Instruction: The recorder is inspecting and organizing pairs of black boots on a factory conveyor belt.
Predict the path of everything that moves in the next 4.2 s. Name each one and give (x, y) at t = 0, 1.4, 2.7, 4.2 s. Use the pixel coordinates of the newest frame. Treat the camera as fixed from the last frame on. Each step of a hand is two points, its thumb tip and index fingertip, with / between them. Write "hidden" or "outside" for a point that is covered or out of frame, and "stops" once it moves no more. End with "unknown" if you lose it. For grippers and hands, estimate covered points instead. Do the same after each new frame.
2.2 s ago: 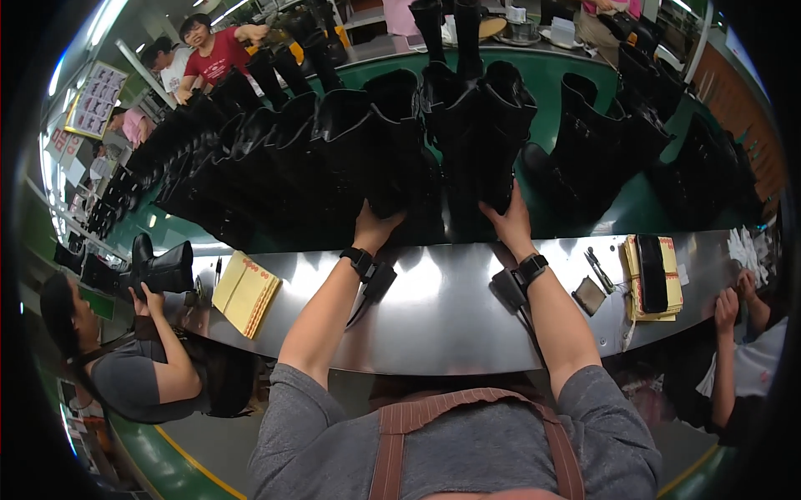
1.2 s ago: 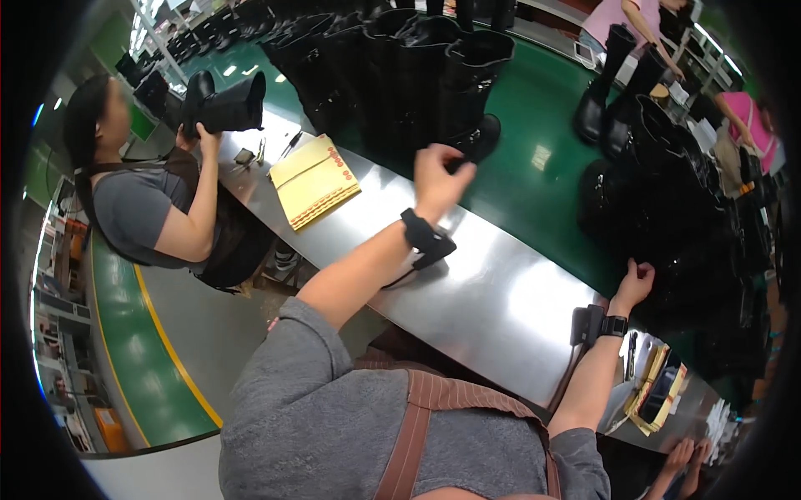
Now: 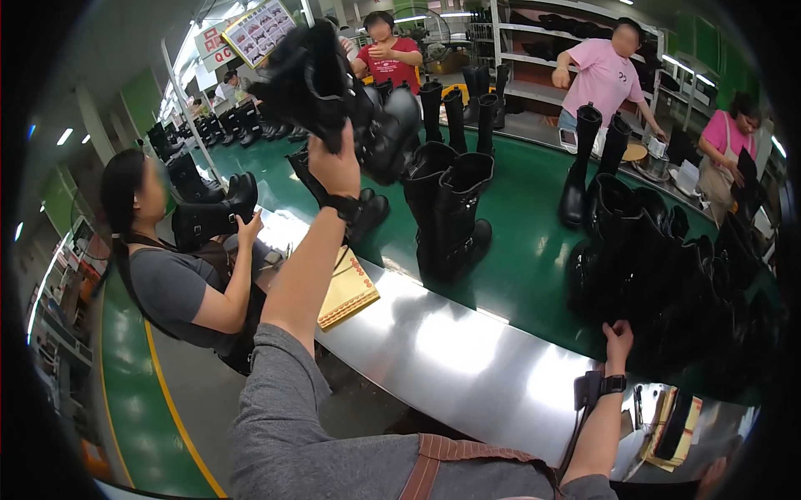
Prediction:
black tall zippered boot: (300, 87) (479, 334) (414, 313) (441, 321)
black tall zippered boot: (357, 106) (598, 366) (616, 387) (616, 387)
left hand: (349, 124)/(335, 120) (492, 399)/(468, 352) (446, 370)/(446, 360) (452, 392)/(442, 368)
right hand: (606, 326)/(613, 330) (535, 407)/(566, 375) (502, 425)/(504, 415) (467, 381)/(471, 390)

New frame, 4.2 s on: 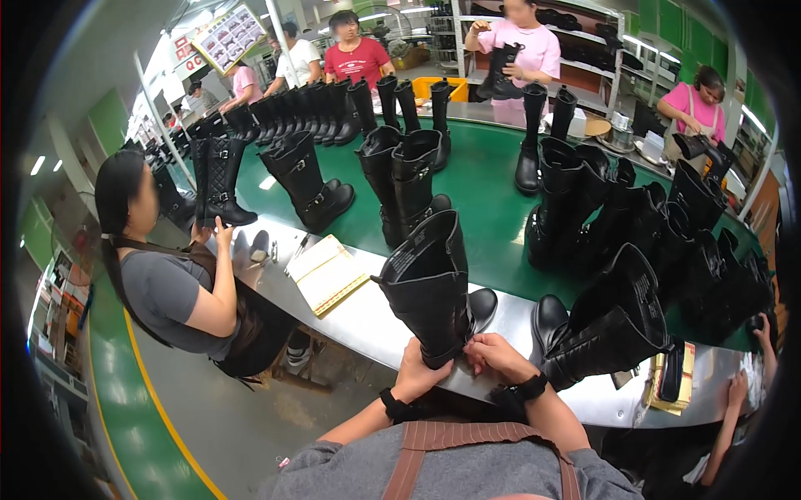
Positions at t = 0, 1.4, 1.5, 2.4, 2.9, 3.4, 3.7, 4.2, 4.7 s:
black tall zippered boot: (432, 290) (441, 276) (459, 284) (478, 285) (468, 291) (460, 273) (436, 281) stops
left hand: (451, 361)/(437, 339) (453, 353)/(442, 331) (452, 352)/(441, 329) (469, 302)/(494, 281) (463, 340)/(410, 285) (461, 342)/(440, 314) (459, 364)/(440, 356) (547, 365)/(538, 373) (584, 329)/(577, 361)
right hand: (464, 348)/(469, 357) (472, 311)/(467, 323) (472, 312)/(468, 322) (464, 317)/(459, 331) (486, 312)/(476, 333) (513, 366)/(503, 361) (571, 397)/(603, 372) (555, 379)/(564, 359) (545, 377)/(562, 354)

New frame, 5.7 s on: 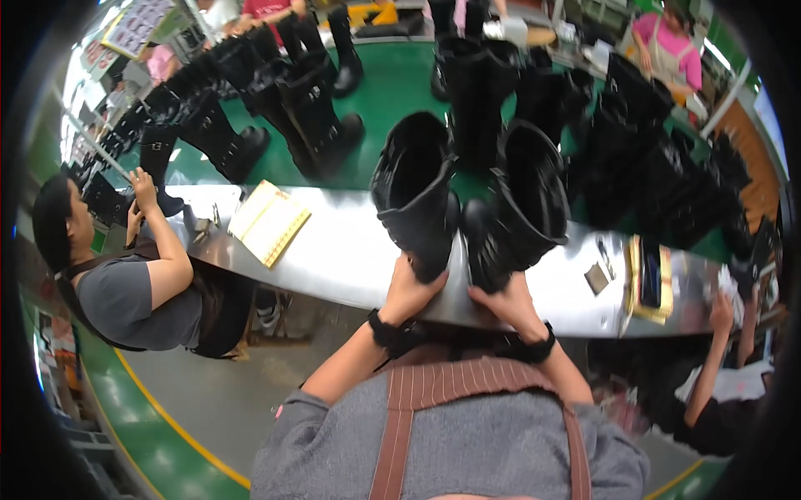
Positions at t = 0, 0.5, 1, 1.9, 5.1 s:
black tall zippered boot: (417, 194) (407, 297) (423, 195) (450, 208) (481, 18)
black tall zippered boot: (516, 206) (499, 305) (489, 217) (457, 272) (496, 25)
left hand: (445, 275)/(429, 243) (442, 300)/(432, 275) (439, 280)/(434, 253) (446, 288)/(448, 258) (351, 264)/(355, 260)
right hand: (472, 295)/(486, 255) (461, 277)/(509, 235) (455, 314)/(493, 253) (521, 265)/(500, 264) (512, 44)/(519, 28)

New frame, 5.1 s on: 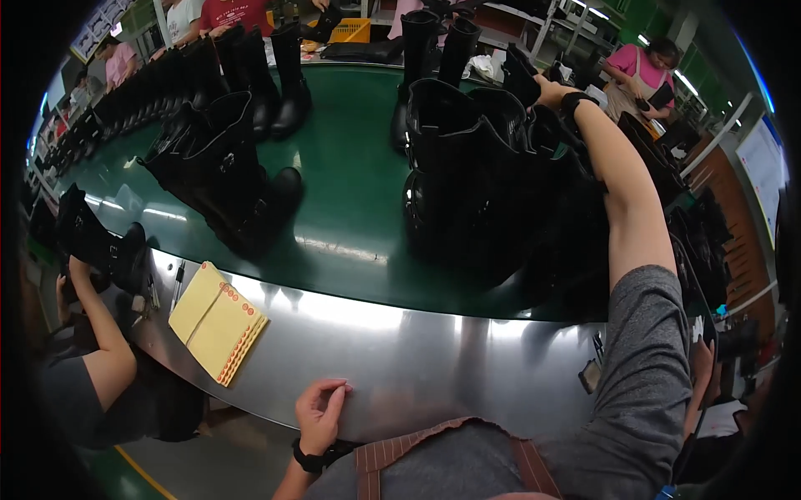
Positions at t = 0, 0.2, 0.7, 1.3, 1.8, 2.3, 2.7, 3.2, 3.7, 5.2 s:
black tall zippered boot: (526, 80) (542, 86) (611, 115) stops
black quilted buckle boot: (701, 219) (701, 219) (701, 219) (650, 163) (706, 270) hidden outside (446, 308) (388, 301) (336, 302)
black quilted buckle boot: (688, 211) (688, 211) (688, 211) (648, 180) (661, 238) (654, 393) (584, 480) (559, 340) (555, 343) (613, 347)
left hand: (341, 389)/(344, 383) (340, 388)/(342, 381) (337, 378)/(340, 372) (340, 375)/(342, 367) (355, 366)/(356, 358) (340, 365)/(344, 357) (418, 426)/(374, 374) (482, 386)/(421, 363) (443, 395)/(411, 360) (437, 412)/(399, 381)
right hand: (530, 100)/(537, 80) (536, 68)/(540, 45) (666, 128)/(668, 113) (627, 144)/(644, 143) unknown

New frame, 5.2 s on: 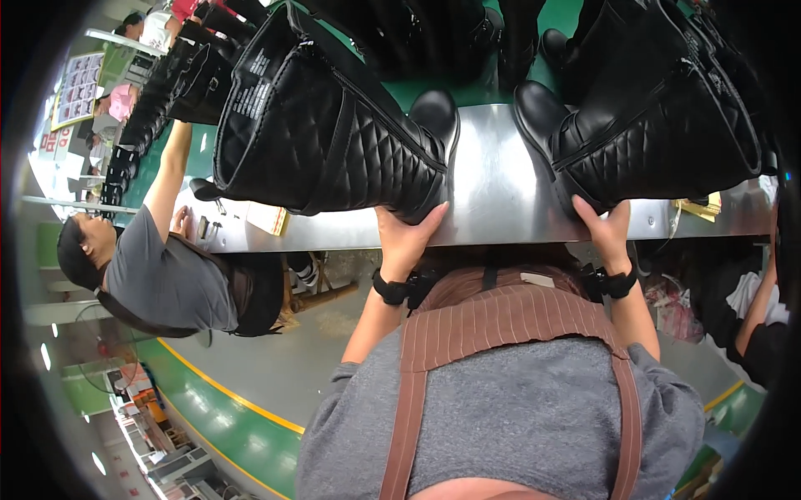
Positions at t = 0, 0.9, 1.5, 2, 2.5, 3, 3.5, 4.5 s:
black quilted buckle boot: (338, 131) (347, 117) (369, 167) (371, 175) (359, 207) (557, 168) (423, 50) (387, 100)
black quilted buckle boot: (638, 125) (616, 109) (609, 148) (601, 146) (500, 213) (680, 143) (567, 30) (506, 64)
left hand: (444, 205)/(400, 179) (437, 196)/(425, 168) (435, 208)/(456, 182) (430, 220)/(458, 194) (458, 206)/(451, 165) (416, 158)/(438, 132) (398, 173)/(436, 152) (378, 186)/(404, 163)
right hand: (574, 202)/(590, 172) (566, 185)/(576, 156) (575, 193)/(542, 180) (573, 201)/(538, 190) (521, 188)/(524, 104) (545, 144)/(512, 143) (578, 143)/(527, 143) (570, 149)/(533, 138)

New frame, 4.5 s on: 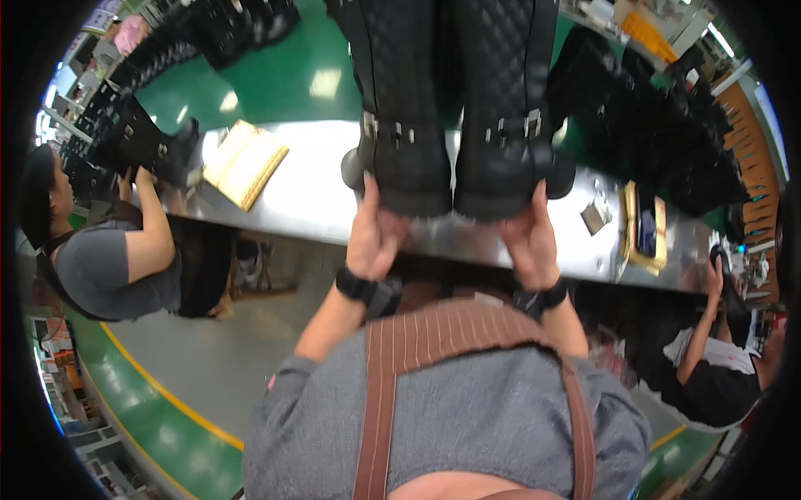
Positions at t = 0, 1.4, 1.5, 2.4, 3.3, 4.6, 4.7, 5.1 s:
black quilted buckle boot: (398, 106) (396, 113) (399, 112) (263, 69) (376, 114) (430, 117) (445, 124) (503, 179)
black quilted buckle boot: (507, 106) (516, 122) (522, 127) (335, 146) (485, 156) (515, 154) (541, 144) (591, 124)
small round red sticker: hidden hidden hidden hidden hidden (474, 59) (505, 83) hidden
left hand: (368, 180)/(393, 168) (368, 174)/(378, 159) (367, 174)/(380, 163) (159, 154)/(166, 138) (370, 170)/(409, 165) (383, 161)/(430, 160) (382, 162)/(433, 160) (416, 184)/(454, 190)
right hand: (544, 186)/(512, 172) (541, 183)/(513, 173) (538, 186)/(513, 172) (661, 250)/(662, 250) (651, 261)/(654, 259) (505, 114)/outside (515, 248)/outside (600, 238)/(583, 181)

